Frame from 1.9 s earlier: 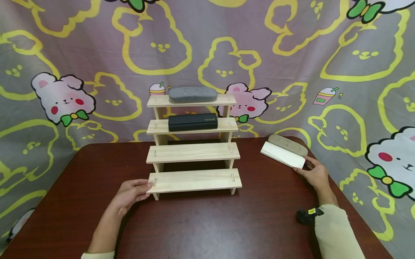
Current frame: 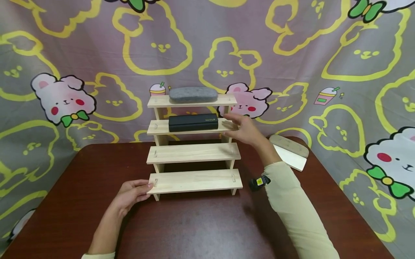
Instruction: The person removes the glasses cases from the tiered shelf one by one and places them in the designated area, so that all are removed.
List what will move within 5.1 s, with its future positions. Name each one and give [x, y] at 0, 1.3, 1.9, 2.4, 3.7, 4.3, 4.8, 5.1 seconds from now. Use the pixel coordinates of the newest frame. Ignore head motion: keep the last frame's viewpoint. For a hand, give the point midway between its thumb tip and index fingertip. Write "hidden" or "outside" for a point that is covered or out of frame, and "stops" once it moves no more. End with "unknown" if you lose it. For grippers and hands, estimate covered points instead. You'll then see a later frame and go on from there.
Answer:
black glasses case: [193, 122] [193, 122] [196, 123] [202, 125] [234, 130] [256, 134] [270, 140] [275, 147]
right hand: [223, 124] [211, 123] [215, 125] [221, 127] [254, 135] [275, 142] [288, 150] [291, 157]

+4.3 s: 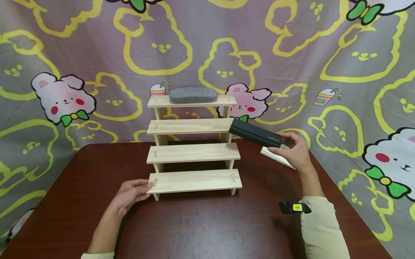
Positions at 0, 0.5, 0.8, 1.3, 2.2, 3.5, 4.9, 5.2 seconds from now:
black glasses case: [255, 134] [269, 140] [274, 147] [276, 159] [276, 165] [276, 166] [269, 163] [269, 163]
right hand: [274, 142] [287, 150] [290, 157] [291, 166] [291, 173] [291, 171] [229, 116] [223, 99]

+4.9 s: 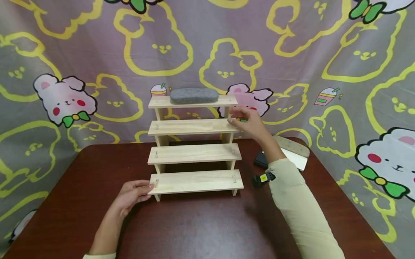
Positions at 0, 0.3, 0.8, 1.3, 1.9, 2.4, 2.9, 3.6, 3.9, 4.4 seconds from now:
gray felt glasses case: [194, 96] [194, 96] [194, 96] [194, 95] [194, 95] [198, 96] [213, 94] [247, 107] [258, 119] hidden
right hand: [230, 116] [224, 100] [215, 93] [208, 94] [207, 96] [211, 95] [226, 95] [262, 112] [274, 125] unknown

